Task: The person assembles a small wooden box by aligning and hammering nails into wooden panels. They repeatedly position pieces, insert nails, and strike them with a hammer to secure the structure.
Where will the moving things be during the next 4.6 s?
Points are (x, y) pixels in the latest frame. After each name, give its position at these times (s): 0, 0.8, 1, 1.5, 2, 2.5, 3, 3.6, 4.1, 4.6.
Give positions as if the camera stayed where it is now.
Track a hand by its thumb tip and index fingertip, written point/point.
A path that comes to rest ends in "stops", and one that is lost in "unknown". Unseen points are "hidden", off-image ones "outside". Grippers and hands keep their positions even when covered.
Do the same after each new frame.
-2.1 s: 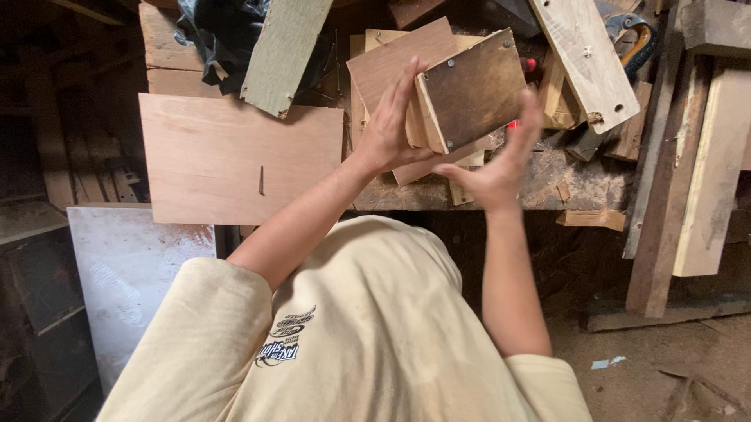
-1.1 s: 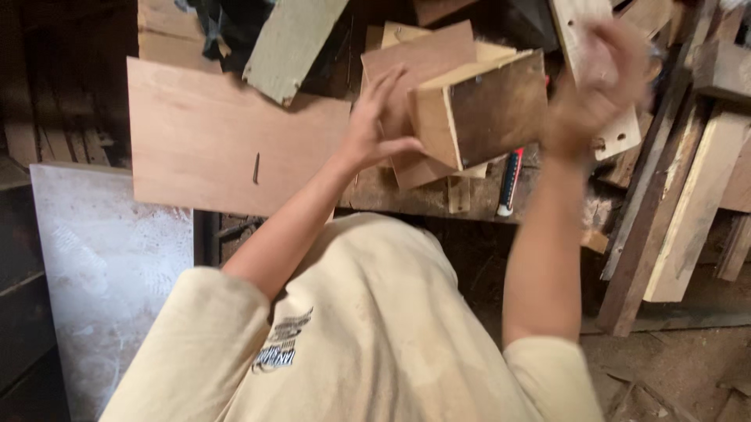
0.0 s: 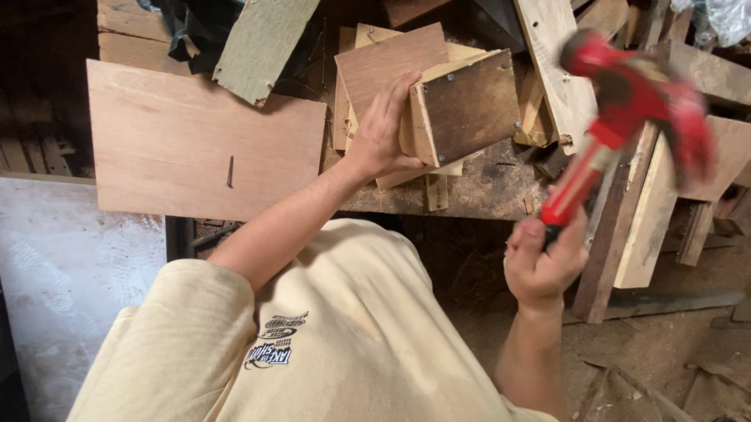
small wooden box with dark top: (462, 109) (420, 106) (420, 106) (456, 90) (449, 99) (472, 99) (478, 103) (477, 99) (478, 108) (469, 101)
red claw hammer: (604, 147) (476, 119) (527, 119) (541, 89) (482, 91) (687, 111) (586, 116) (595, 160) (630, 189) (518, 199)
left hand: (431, 169)/(412, 76) (436, 168)/(393, 102) (445, 200)/(455, 187) (457, 160)/(420, 61) (459, 158)/(422, 66) (450, 165)/(417, 74) (446, 167)/(421, 78) (448, 168)/(421, 74) (450, 170)/(428, 81) (412, 174)/(400, 74)
right hand: (530, 217)/(547, 183) (492, 184)/(500, 179) (515, 183)/(516, 186) (548, 165)/(535, 159) (491, 169)/(503, 162) (586, 174)/(593, 166) (566, 163)/(571, 162) (554, 222)/(562, 220) (569, 238)/(578, 238) (501, 251)/(510, 247)

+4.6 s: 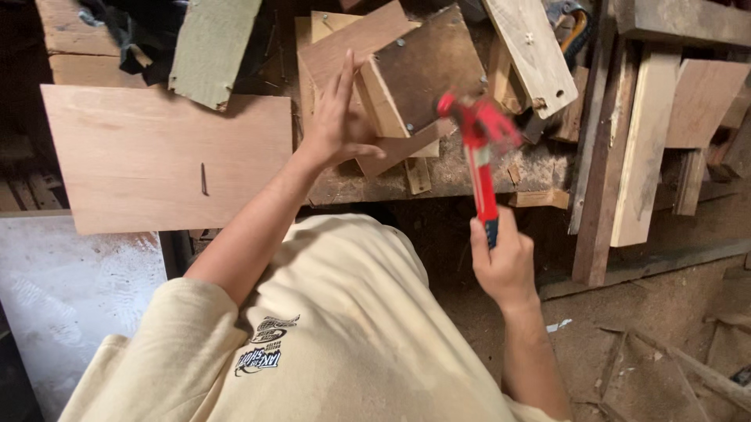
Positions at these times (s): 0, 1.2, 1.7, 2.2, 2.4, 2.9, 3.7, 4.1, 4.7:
small wooden box with dark top: (422, 74) (421, 71) (428, 73) (429, 74) (420, 76) (427, 67) (423, 66) (420, 65) (402, 64)
red claw hammer: (480, 164) (515, 183) (518, 87) (565, 50) (455, 70) (517, 38) (505, 80) (503, 165) (530, 108)
left hand: (381, 159)/(346, 57) (399, 158)/(339, 58) (402, 145)/(361, 57) (400, 150)/(362, 56) (400, 145)/(359, 55) (398, 141)/(355, 51) (397, 143)/(354, 52) (399, 140)/(354, 51) (367, 133)/(330, 63)
right hand: (474, 220)/(484, 215) (471, 227)/(481, 219) (494, 173)/(507, 174) (506, 144)/(511, 135) (466, 146)/(480, 141) (492, 129)/(500, 134) (480, 173)/(487, 160) (474, 218)/(489, 202) (500, 154)/(509, 153)

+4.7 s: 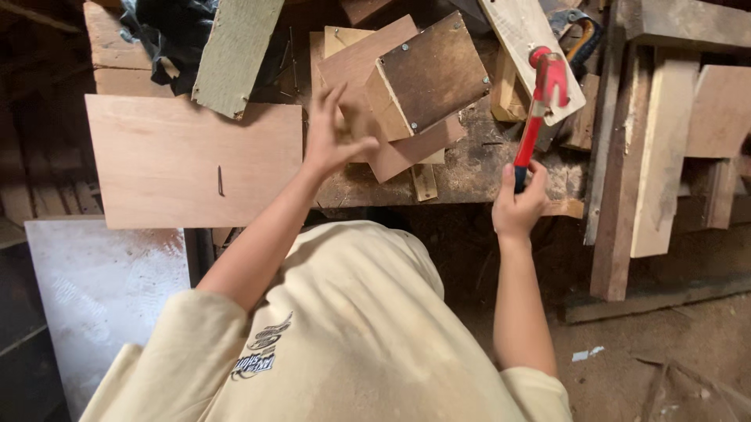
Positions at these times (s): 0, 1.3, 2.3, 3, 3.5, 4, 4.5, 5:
small wooden box with dark top: (428, 77) (428, 77) (428, 77) (428, 77) (428, 77) (428, 77) (388, 86) (382, 86)
red claw hammer: (536, 121) (301, 126) stops
large rectangular plywood sheet: (196, 161) (196, 161) (190, 168) (130, 181) (126, 115) (146, 104) (157, 98) (78, 87)
left hand: (379, 148)/(343, 84) (163, 176)/(156, 178) (83, 206)/(94, 203) outside outside/(5, 179) (7, 155)/(23, 129) (62, 153)/(50, 155) outside
right hand: (509, 166)/(519, 165) (417, 104)/(483, 52) (305, 187)/(327, 188) (284, 186)/(312, 184) (292, 165)/(302, 165) (347, 145)/(360, 149) (355, 127)/(440, 88) (365, 140)/(428, 62)

